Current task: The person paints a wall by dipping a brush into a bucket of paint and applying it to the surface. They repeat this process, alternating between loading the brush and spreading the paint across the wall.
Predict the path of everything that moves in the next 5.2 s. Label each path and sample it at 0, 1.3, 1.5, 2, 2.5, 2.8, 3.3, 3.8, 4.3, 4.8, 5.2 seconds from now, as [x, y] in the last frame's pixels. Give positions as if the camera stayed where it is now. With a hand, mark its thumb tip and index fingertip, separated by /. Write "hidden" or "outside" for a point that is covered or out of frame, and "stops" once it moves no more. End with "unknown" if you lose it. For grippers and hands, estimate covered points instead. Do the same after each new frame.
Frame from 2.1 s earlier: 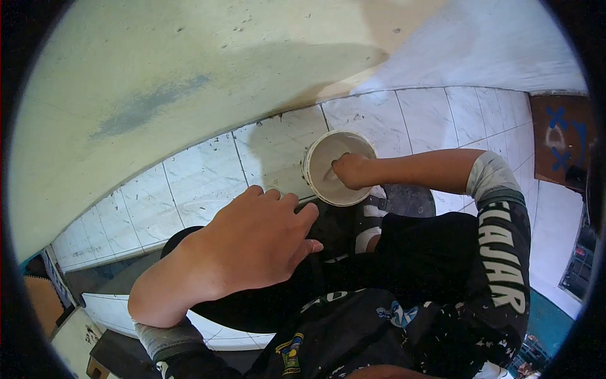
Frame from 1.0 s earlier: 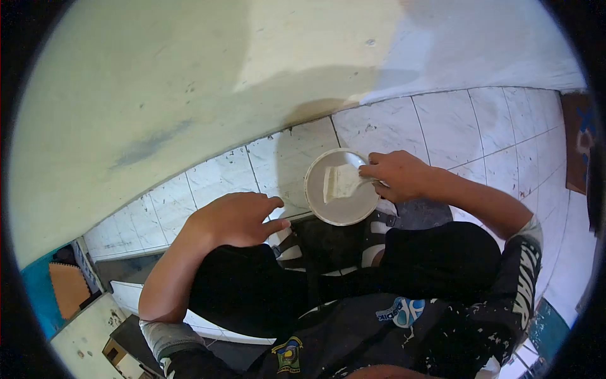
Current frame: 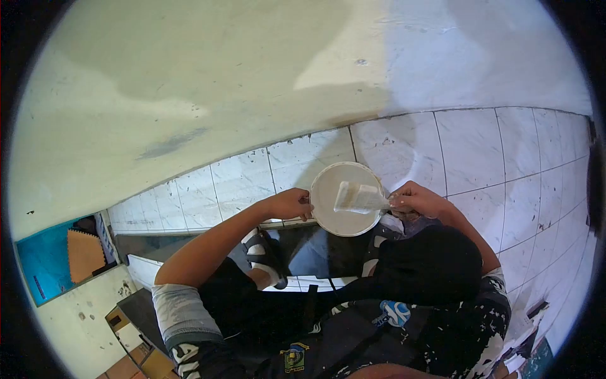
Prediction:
wide paintbrush: [362, 198] [372, 176] [382, 155] [375, 140] [374, 136] [359, 137] [372, 138] [372, 134] [371, 138] [383, 114] [380, 107]
white paint bucket: [347, 199] [306, 201] stops
left hand: [313, 208]/[310, 209] [232, 229]/[217, 226] [213, 223]/[201, 223] [217, 240]/[211, 233] [223, 229]/[215, 221] [221, 227]/[215, 218] [219, 228]/[212, 220] [220, 228]/[213, 219] [219, 230]/[211, 220] stops
right hand: [392, 204]/[393, 214] [388, 213]/[382, 212] [392, 175]/[387, 179] [381, 154]/[378, 160] [379, 150]/[376, 156] [370, 157]/[366, 163] [378, 151]/[374, 158] [380, 149]/[376, 156] [377, 151]/[372, 158] [399, 143]/[390, 154] [393, 140]/[387, 145]

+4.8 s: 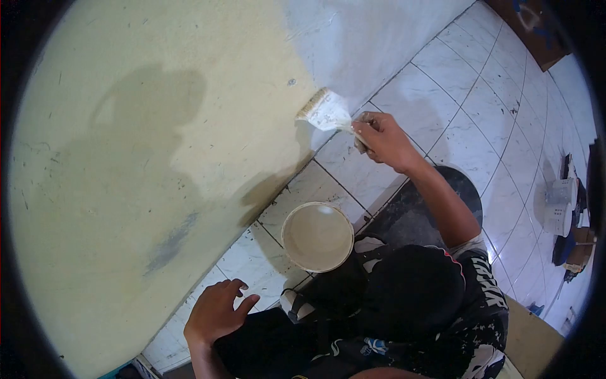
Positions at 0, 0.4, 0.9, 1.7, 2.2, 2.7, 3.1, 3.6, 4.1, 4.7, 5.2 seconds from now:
wide paintbrush: [329, 114] [324, 114] [332, 145] [345, 131] [349, 98] [334, 128] [325, 147] [314, 76] [328, 148] [285, 76] [309, 77]
left hand: [258, 298]/[243, 293] [254, 298]/[239, 293] [255, 299]/[242, 293] [256, 298]/[242, 292] [256, 300]/[242, 294] [255, 302]/[242, 294] [256, 309]/[242, 298] [253, 309]/[240, 300] [255, 307]/[241, 298] [264, 318]/[250, 303] [266, 318]/[252, 303]
right hand: [355, 125]/[356, 139] [350, 130]/[349, 139] [344, 151]/[347, 161] [361, 138]/[362, 146] [372, 106]/[374, 120] [354, 138]/[354, 147] [338, 152]/[342, 163] [351, 107]/[347, 128] [343, 157]/[345, 167] [329, 82]/[332, 107] [341, 95]/[338, 110]

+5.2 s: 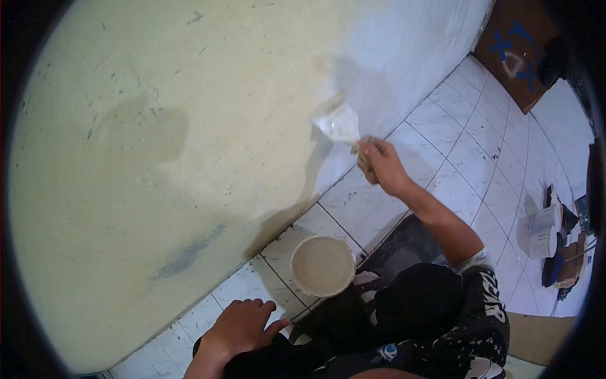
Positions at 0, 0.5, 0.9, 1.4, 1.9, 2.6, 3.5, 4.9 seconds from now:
wide paintbrush: [341, 125] [345, 108] outside [344, 170] [360, 18] [367, 146] [365, 107] [308, 271]
left hand: [286, 323]/[269, 313] [297, 331]/[278, 319] [295, 337]/[276, 320] [293, 333]/[274, 322] [293, 329]/[275, 313] [292, 325]/[274, 312] [293, 345]/[278, 327] [291, 331]/[278, 316]
right hand: [362, 140]/[358, 152] [370, 113]/[372, 131] outside/[409, 24] [361, 175]/[362, 187] [407, 28]/[400, 56] [386, 149]/[384, 162] [391, 117]/[388, 133] [329, 266]/[327, 261]

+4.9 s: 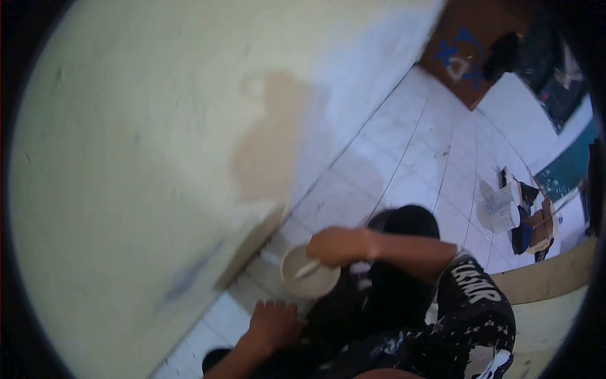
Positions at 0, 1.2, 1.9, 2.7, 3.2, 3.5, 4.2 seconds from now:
wide paintbrush: [309, 268] [302, 271] [310, 263] [316, 214] [305, 215] [302, 218] [303, 220]
left hand: [306, 325]/[289, 316] [313, 338]/[300, 328] [318, 344]/[305, 335] [327, 317]/[324, 298] [336, 309]/[334, 301] stops
right hand: [326, 259]/[323, 256] [315, 273]/[305, 267] [327, 250]/[332, 249] [334, 220]/[333, 226] [316, 222]/[318, 224] [313, 225]/[315, 227] [314, 228]/[316, 230]

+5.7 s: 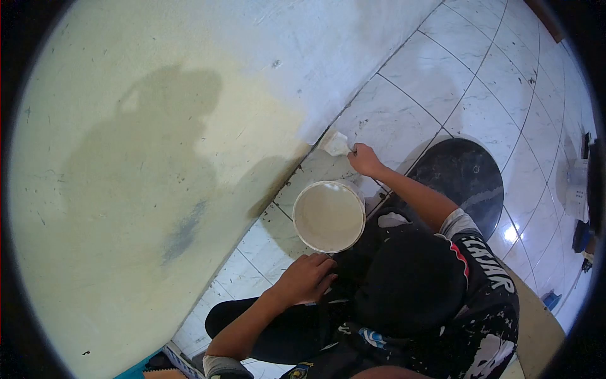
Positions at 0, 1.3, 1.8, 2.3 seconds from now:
wide paintbrush: [337, 145] [306, 115] [329, 133] [309, 122]
left hand: [332, 278]/[334, 266] [328, 270]/[327, 262] [295, 251]/[293, 250] [302, 241]/[304, 241]
right hand: [348, 153]/[354, 154] [337, 134]/[341, 138] [345, 145]/[349, 144] [332, 139]/[337, 141]

